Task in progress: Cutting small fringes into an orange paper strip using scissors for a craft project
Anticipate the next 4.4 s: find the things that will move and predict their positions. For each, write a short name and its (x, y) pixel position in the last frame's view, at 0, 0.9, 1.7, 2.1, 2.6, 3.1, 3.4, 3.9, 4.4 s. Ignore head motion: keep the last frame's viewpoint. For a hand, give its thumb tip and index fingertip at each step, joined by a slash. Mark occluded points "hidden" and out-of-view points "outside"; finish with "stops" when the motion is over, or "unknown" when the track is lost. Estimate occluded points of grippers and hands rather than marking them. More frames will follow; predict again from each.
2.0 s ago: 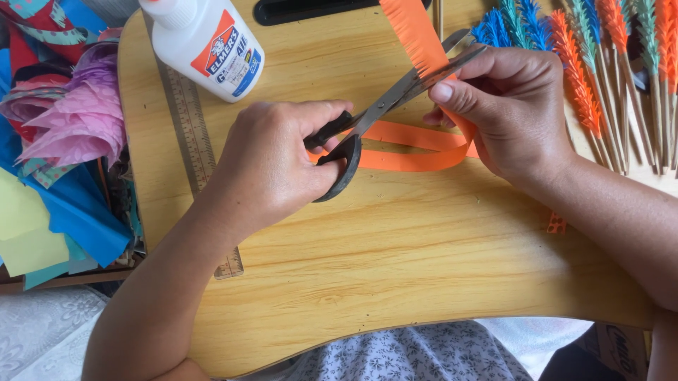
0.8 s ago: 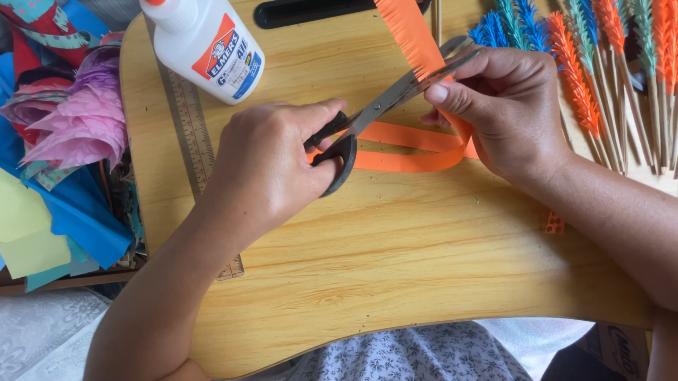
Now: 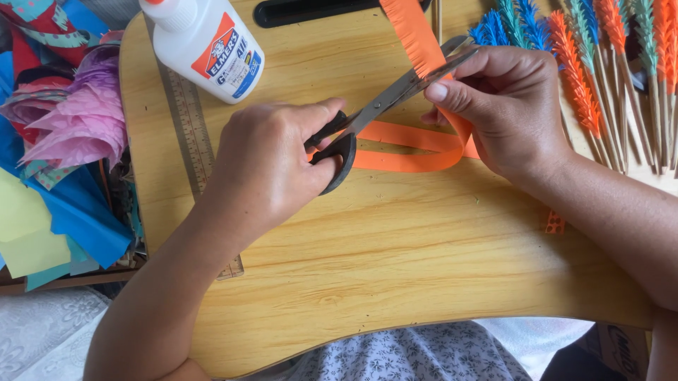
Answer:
left hand: (339, 146)/(346, 106) (339, 148)/(345, 105) (339, 151)/(344, 107) (342, 151)/(348, 108) (339, 155)/(353, 124) (338, 148)/(344, 106) (340, 151)/(349, 111) (345, 152)/(345, 142) (340, 153)/(353, 124)

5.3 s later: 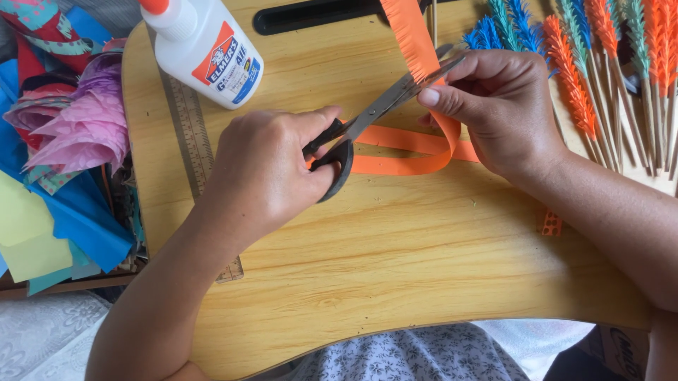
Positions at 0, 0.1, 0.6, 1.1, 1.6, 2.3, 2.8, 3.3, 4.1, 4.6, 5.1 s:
left hand: (335, 156)/(340, 115) (340, 158)/(346, 139) (332, 158)/(351, 132) (334, 152)/(339, 110) (338, 160)/(351, 134) (336, 161)/(349, 128) (335, 158)/(348, 121) (331, 156)/(342, 118) (331, 157)/(338, 115) (332, 160)/(343, 147) (330, 154)/(342, 113)

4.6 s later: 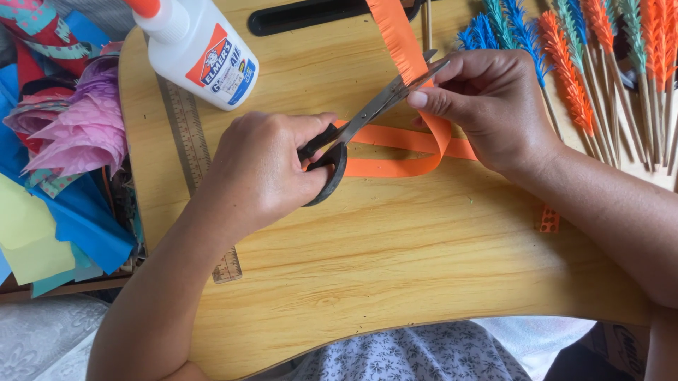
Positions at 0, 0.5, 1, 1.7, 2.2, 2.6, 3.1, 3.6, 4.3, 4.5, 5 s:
left hand: (327, 161)/(337, 148) (325, 155)/(336, 114) (326, 159)/(331, 113) (321, 157)/(331, 111) (326, 160)/(326, 153) (323, 160)/(315, 162) (326, 158)/(325, 154) (325, 159)/(332, 119) (323, 156)/(332, 120) (322, 161)/(312, 166) (326, 157)/(333, 124)

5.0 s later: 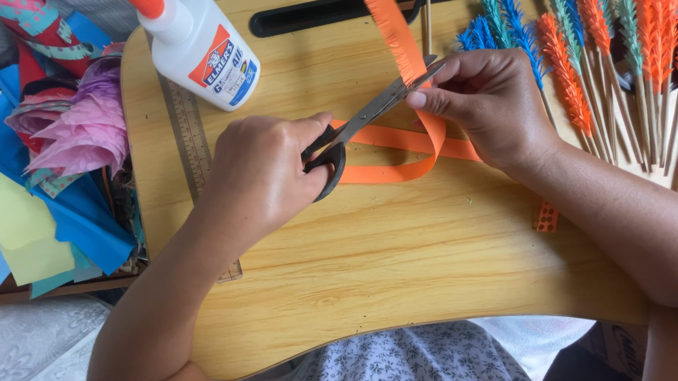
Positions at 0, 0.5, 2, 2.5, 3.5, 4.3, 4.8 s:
black-handled scissors: (353, 126) (353, 126) (290, 72) (296, 74) (333, 78) (345, 118) (347, 119)
fringed orange paper strip: (434, 126) (434, 127) (423, 128) (424, 128) (431, 98) (426, 109) (425, 115)
left hand: (328, 157)/(335, 124) (326, 164)/(334, 127) (337, 115)/(313, 53) (340, 113)/(317, 52) (329, 140)/(322, 99) (322, 157)/(325, 159) (318, 158)/(317, 164)
right hand: (411, 100)/(425, 91) (411, 102)/(421, 90) (407, 120)/(403, 89) (407, 121)/(402, 91) (430, 81)/(436, 56) (419, 96)/(420, 84) (417, 102)/(413, 89)

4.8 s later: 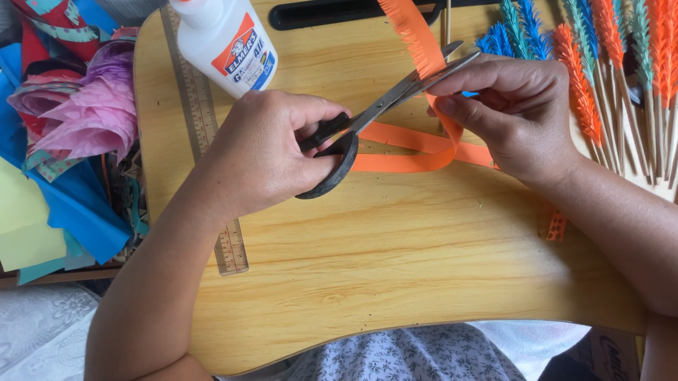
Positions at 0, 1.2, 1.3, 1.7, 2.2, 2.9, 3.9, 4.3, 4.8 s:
black-handled scissors: (370, 114) (370, 114) (369, 113) (361, 107) (364, 108) (377, 114) (384, 113) stops
fringed orange paper strip: (445, 115) (446, 113) (447, 113) (458, 98) (472, 91) (475, 96) (461, 107) stops
left hand: (337, 153)/(337, 159) (337, 152)/(322, 159) (338, 154)/(324, 160) (336, 147)/(332, 151) (339, 150)/(344, 151) (348, 155)/(349, 158) (356, 151)/(346, 155) stops
right hand: (438, 102)/(434, 89) (442, 97)/(438, 89) (442, 96)/(437, 88) (451, 84)/(473, 56) (460, 63)/(472, 31) (455, 69)/(460, 40) (444, 85)/(456, 86) stops

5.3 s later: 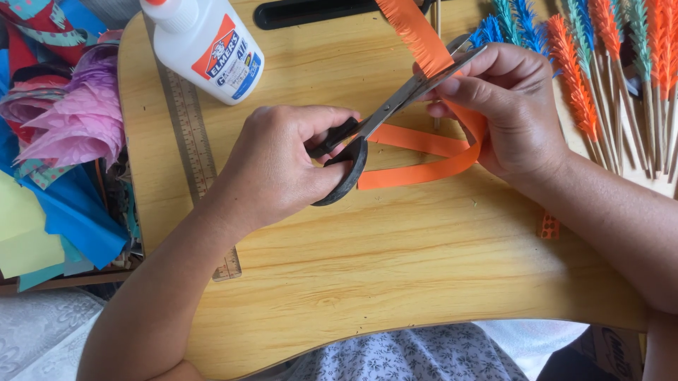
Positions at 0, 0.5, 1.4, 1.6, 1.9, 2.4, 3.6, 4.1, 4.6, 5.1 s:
left hand: (352, 159)/(346, 162) (353, 159)/(343, 166) (352, 155)/(350, 156) (351, 156)/(343, 161) (353, 155)/(356, 142) (347, 154)/(338, 156) (351, 153)/(344, 159) (352, 155)/(355, 149) (352, 153)/(355, 146) (347, 155)/(340, 156)

